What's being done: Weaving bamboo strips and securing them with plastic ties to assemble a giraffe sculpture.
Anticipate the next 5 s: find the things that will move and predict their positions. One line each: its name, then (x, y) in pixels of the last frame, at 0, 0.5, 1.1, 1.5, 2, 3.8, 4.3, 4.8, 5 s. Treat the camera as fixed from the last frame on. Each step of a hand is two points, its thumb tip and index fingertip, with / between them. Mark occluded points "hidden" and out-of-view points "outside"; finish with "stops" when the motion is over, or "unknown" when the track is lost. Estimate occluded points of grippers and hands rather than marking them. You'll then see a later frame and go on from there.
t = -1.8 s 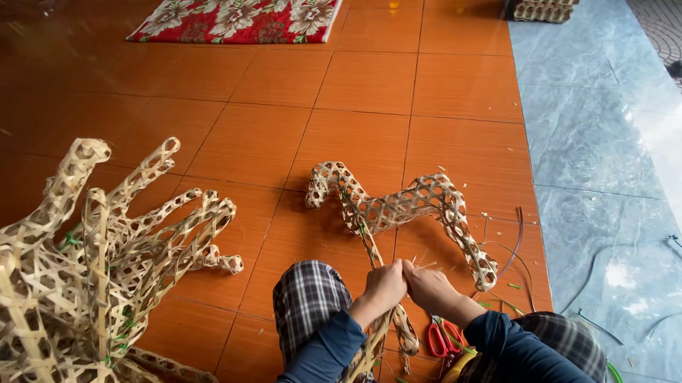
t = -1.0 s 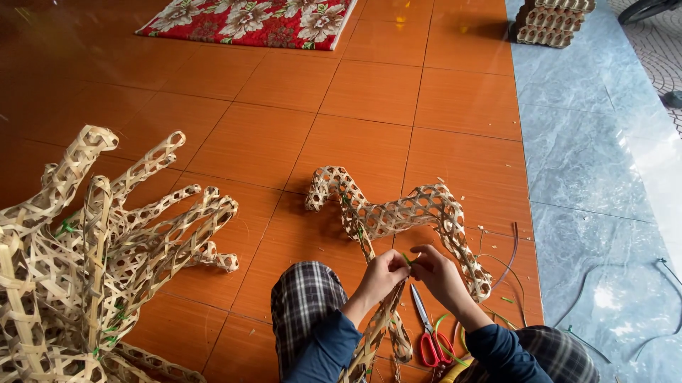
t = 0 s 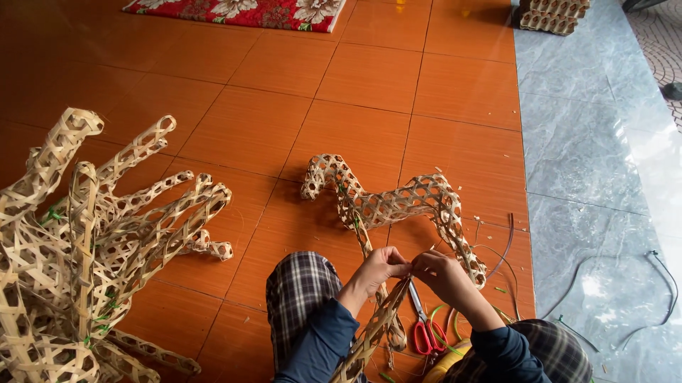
woven bamboo giraffe body: (392, 204) (392, 204) (392, 204) (391, 202) (392, 163) (464, 170) (461, 181) (459, 191) (461, 185)
woven bamboo leg tube: (373, 330) (370, 331) (364, 344) (255, 293) (255, 259) (350, 233) (359, 220) (351, 225) (351, 251)
left hand: (415, 266)/(403, 264) (409, 262)/(405, 265) (415, 275)/(406, 261) (272, 205)/(288, 225) (259, 204)/(270, 192) (422, 204)/(412, 218) (420, 204)/(414, 194) (415, 219)/(418, 203) (417, 220)/(414, 211)
right hand: (414, 271)/(417, 273) (417, 264)/(411, 260) (432, 234)/(431, 229) (365, 266)/(378, 258) (392, 187)/(397, 183) (469, 226)/(469, 209) (448, 236)/(460, 233) (458, 246)/(474, 228) (447, 234)/(472, 211)

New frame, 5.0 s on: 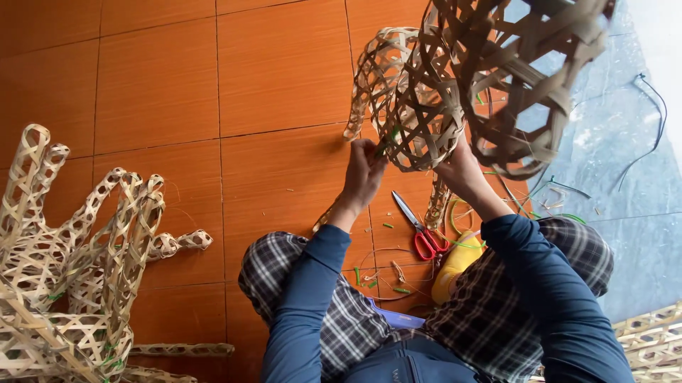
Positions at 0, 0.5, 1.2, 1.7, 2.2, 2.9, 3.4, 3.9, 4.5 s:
woven bamboo giraffe body: (423, 106) (427, 115) (429, 107) (422, 115) (429, 107) (437, 101) (427, 107) (434, 101) (436, 106)
woven bamboo leg tube: (325, 218) (318, 217) (391, 159) (405, 157) (406, 151) (407, 146) (411, 150) (398, 153) (382, 157)
left hand: (384, 157)/(378, 146) (395, 162)/(390, 155) (398, 167)/(395, 162) (409, 164)/(408, 167) (412, 158)/(407, 163) (409, 158)/(411, 158) (413, 156)/(415, 167) (392, 139)/(400, 143) (379, 118)/(397, 133)
right hand: (422, 162)/(443, 124) (429, 159)/(442, 142) (456, 125)/(479, 55) (487, 110)/(485, 73) (496, 118)/(502, 65) (510, 101)/(511, 60) (505, 101)/(511, 68) (500, 139)/(486, 112) (476, 181)/(455, 159)

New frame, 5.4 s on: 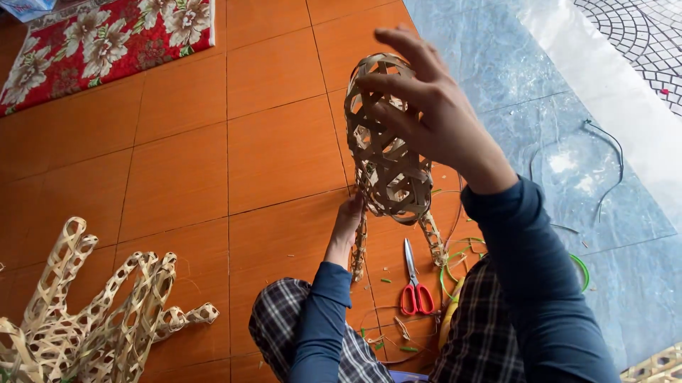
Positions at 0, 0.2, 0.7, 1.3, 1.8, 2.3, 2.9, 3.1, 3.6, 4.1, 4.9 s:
woven bamboo giraffe body: (392, 160) (382, 152) (388, 163) (371, 156) (232, 172) (254, 162) (301, 169) (306, 165) (310, 161) (312, 158) (327, 226)
woven bamboo leg tube: (360, 236) (359, 240) (355, 233) (365, 256) (310, 239) (323, 232) (384, 255) (389, 259) (388, 256) (390, 235) (390, 292)
red-handled scissors: (413, 283) (413, 283) (413, 283) (413, 283) (416, 289) (408, 228) (385, 116) (388, 120) (392, 127) (411, 144) (423, 252)
left hand: (360, 193)/(368, 207) (359, 193)/(366, 208) (364, 188)/(369, 204) (379, 208)/(376, 204) (307, 189)/(304, 185) (325, 184)/(322, 183) (377, 175)/(361, 177) (380, 176)/(364, 179) (381, 173)/(360, 178) (380, 171)/(369, 169) (369, 215)/(364, 222)
right hand: (374, 107)/(362, 87) (363, 90)/(353, 75) (430, 157)/(426, 140) (431, 150)/(436, 111) (411, 303)/(414, 296) (391, 238)/(399, 229) (386, 131)/(398, 119) (390, 135)/(400, 132) (396, 141)/(401, 137) (404, 163)/(406, 157) (380, 259)/(390, 248)

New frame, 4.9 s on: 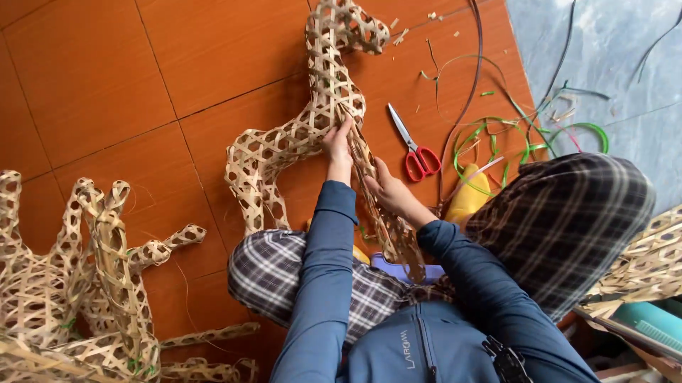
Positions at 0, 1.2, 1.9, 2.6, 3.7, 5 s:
woven bamboo giraffe body: (300, 136) (305, 121) (308, 138) (316, 142) (324, 155) (327, 153)
woven bamboo leg tube: (379, 202) (384, 197) (396, 210) (406, 214) (403, 189) (413, 201)
green plastic tie strip: (469, 144) (453, 135) (446, 136) (438, 137) (403, 166) (402, 140)
left hand: (347, 113)/(343, 121) (350, 105)/(349, 117) (369, 139)/(375, 140) (361, 148)/(364, 147) (376, 138)/(377, 133) (374, 137)/(374, 140)
right hand: (361, 178)/(374, 157) (425, 160)/(425, 161) (383, 129)/(376, 110) (379, 127)/(381, 126) (369, 130)/(364, 132) (376, 137)/(380, 141)

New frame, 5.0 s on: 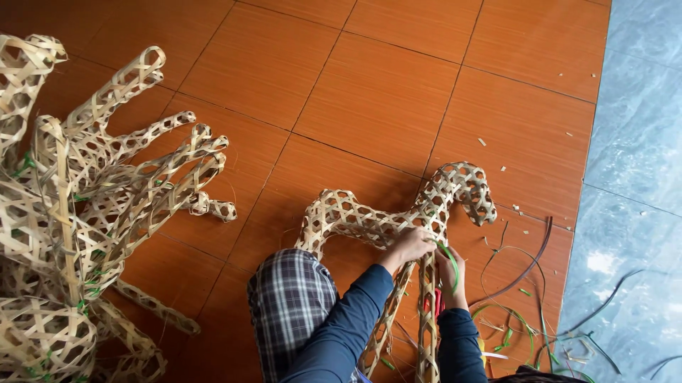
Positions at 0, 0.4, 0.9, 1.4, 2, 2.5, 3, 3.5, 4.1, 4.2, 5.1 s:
woven bamboo giraffe body: (389, 227) (383, 231) (389, 225) (383, 228) (386, 229) (387, 228) (384, 232) (385, 241) (398, 247) (398, 247) (376, 245)
woven bamboo leg tube: (427, 317) (425, 321) (445, 332) (465, 341) (466, 340) (467, 343) (472, 343) (488, 358) outside stops
red-handled scissors: (435, 298) (435, 298) (435, 298) (435, 298) (435, 298) (435, 298) (454, 287) (485, 299) (458, 307) (465, 305) (471, 357)
green plastic tie strip: (452, 264) (441, 280) (445, 268) (473, 265) (442, 279) (455, 271) (469, 263) (483, 235) (517, 271) (511, 257) (468, 278)
left hand: (435, 244)/(431, 247) (436, 243)/(434, 249) (435, 246)/(438, 244) (438, 245)/(440, 245) (432, 249)/(434, 249) (434, 258)/(430, 262) (449, 247)/(445, 250) (458, 243)/(454, 247) (488, 269)/(485, 276) (485, 258)/(484, 266) (433, 254)/(423, 225)
right hand: (435, 246)/(435, 251) (437, 246)/(433, 245) (438, 245)/(439, 247) (445, 256)/(445, 249) (444, 250)/(441, 252) (445, 244)/(446, 240) (452, 299)/(462, 291) (468, 310)/(479, 314) (441, 297)/(448, 298) (452, 296)/(450, 305) (489, 305)/(487, 303)

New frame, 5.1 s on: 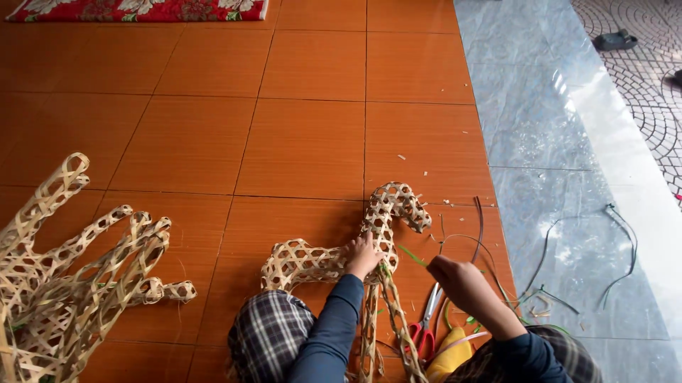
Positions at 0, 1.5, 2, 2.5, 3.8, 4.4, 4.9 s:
woven bamboo giraffe body: (336, 262) (355, 189) (349, 190) (358, 190) (367, 192) stops
woven bamboo leg tube: (399, 321) (405, 257) (401, 261) (409, 264) stops
green plastic tie strip: (416, 257) (397, 229) (396, 228) (398, 240) (403, 215) (426, 205) (443, 189)
left hand: (387, 254)/(371, 232) (394, 196)/(379, 189) (390, 186)/(396, 194) (392, 191)/(393, 183) (398, 198)/(405, 191) (398, 197)/(406, 203) (401, 197)/(410, 201)
right hand: (439, 273)/(437, 273) (388, 242)/(399, 240) (385, 244)/(396, 243) (407, 226)/(409, 213) (399, 242)/(400, 200) (450, 217)/(449, 211) (465, 201)/(464, 193)

